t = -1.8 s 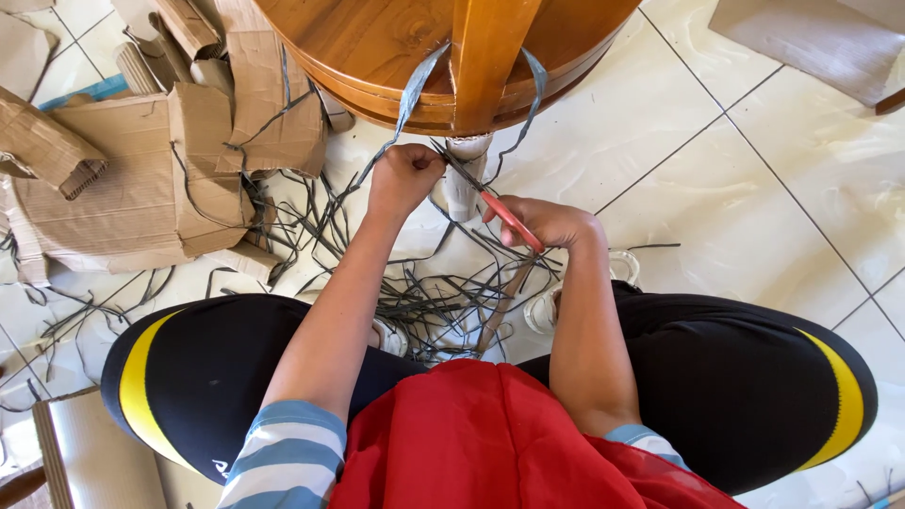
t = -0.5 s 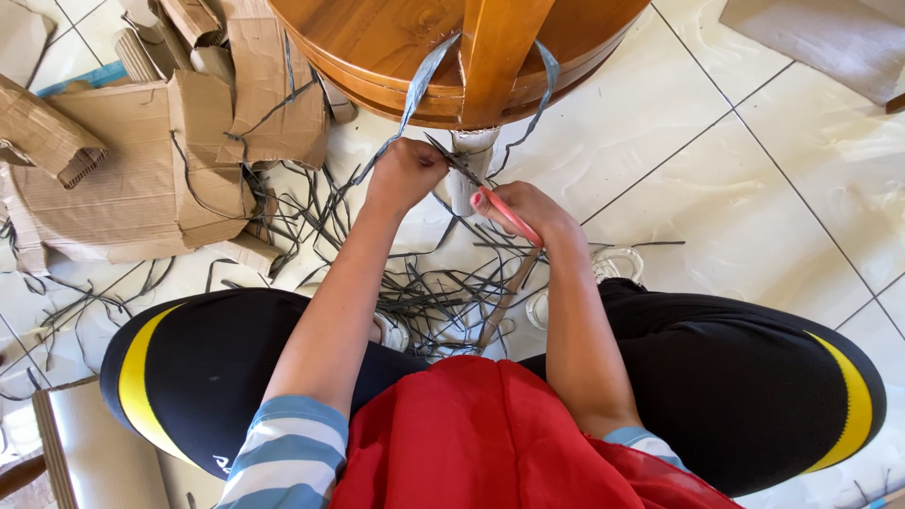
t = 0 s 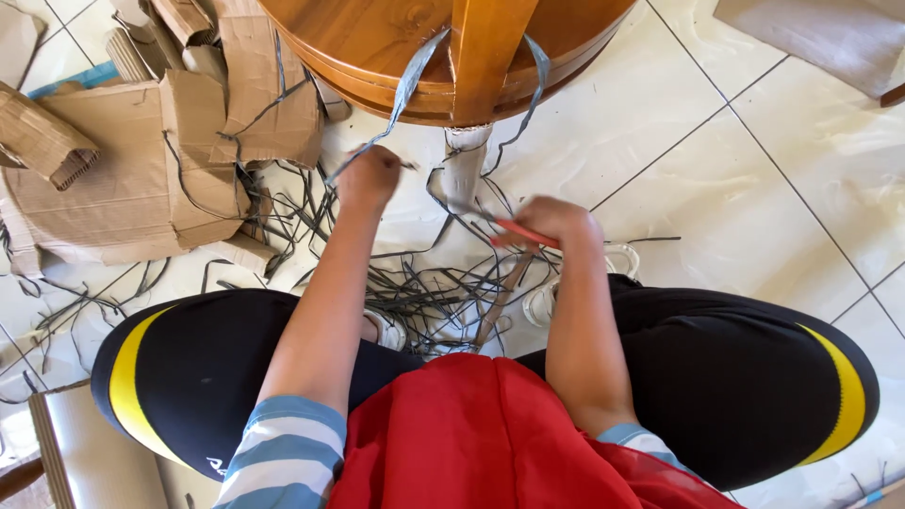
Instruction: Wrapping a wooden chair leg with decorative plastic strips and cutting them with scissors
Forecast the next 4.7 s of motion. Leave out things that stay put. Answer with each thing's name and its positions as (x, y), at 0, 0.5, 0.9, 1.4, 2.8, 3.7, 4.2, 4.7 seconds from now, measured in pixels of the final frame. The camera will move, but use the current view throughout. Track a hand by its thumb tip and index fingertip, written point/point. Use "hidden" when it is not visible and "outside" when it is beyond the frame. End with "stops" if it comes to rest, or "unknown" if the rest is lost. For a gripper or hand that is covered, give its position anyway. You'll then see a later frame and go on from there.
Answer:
red-handled scissors: (498, 222) (554, 208) (585, 168) stops
blue-grey plastic strip: (542, 65) (542, 65) (542, 65) (542, 65) (536, 90) (510, 110) (515, 99) (533, 88)
left hand: (392, 171)/(393, 168) (439, 205)/(438, 175) (443, 196)/(444, 176) (433, 182)/(429, 136) (449, 195)/(442, 192) (463, 187)/(452, 187) (465, 172)/(476, 191) (465, 179)/(468, 184)
right hand: (495, 245)/(527, 248) (541, 235)/(545, 239) (544, 163)/(548, 149) (518, 146)/(516, 133) (479, 196)/(479, 184) (482, 237)/(463, 211) (463, 220)/(479, 240) (571, 163)/(572, 181)

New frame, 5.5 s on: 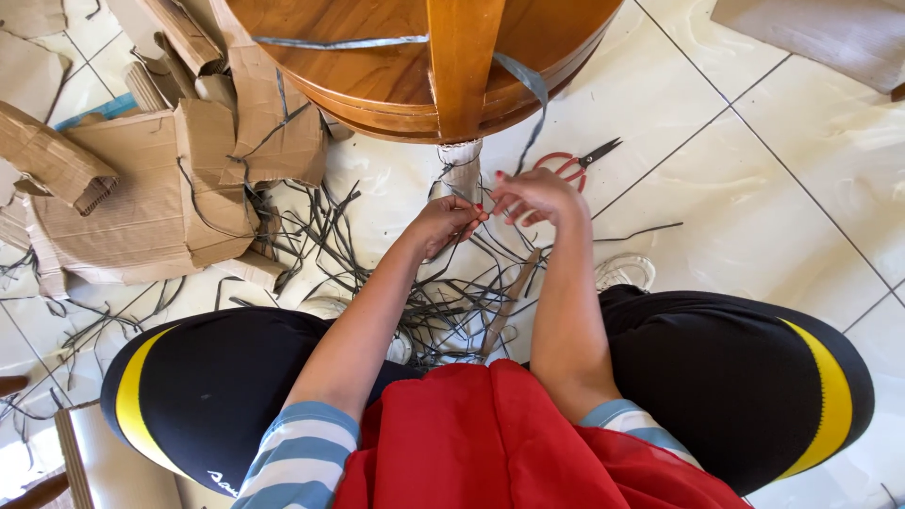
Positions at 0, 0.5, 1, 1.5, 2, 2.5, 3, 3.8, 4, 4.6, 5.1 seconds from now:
blue-grey plastic strip: (534, 82) (537, 79) (535, 82) (536, 82) (537, 85) (519, 116) (508, 132) (455, 181) (452, 182) (450, 182) (485, 195)
left hand: (483, 208)/(473, 207) (469, 199)/(460, 199) (473, 191)/(466, 194) (471, 196)/(463, 197) (472, 192)/(463, 196) (472, 198)/(464, 199) (473, 202)/(465, 203) (470, 192)/(463, 195) (469, 190)/(460, 195) (468, 194)/(462, 190) (471, 196)/(465, 188)
right hand: (492, 174)/(496, 198) (517, 186)/(516, 182) (477, 222)/(480, 220) (469, 190)/(472, 198) (515, 273)/(517, 281) (487, 214)/(487, 221) (484, 192)/(500, 167) (469, 206)/(476, 199) (466, 209)/(478, 197) (485, 193)/(489, 187) (498, 221)/(496, 228)

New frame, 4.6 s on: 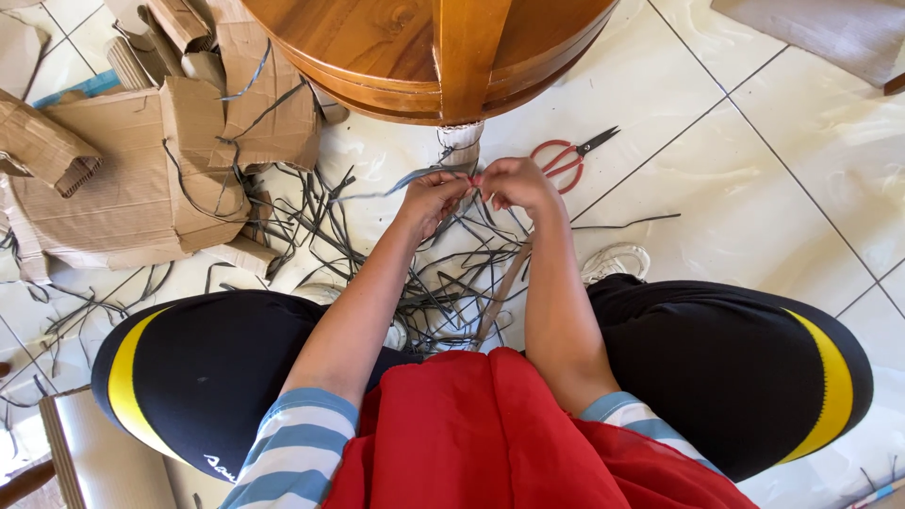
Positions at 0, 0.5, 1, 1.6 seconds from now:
blue-grey plastic strip: (450, 171) (486, 185) (475, 203) (474, 204)
right hand: (485, 182)/(489, 177) (496, 212)/(494, 220) (469, 190)/(474, 184) (469, 190)/(478, 184)

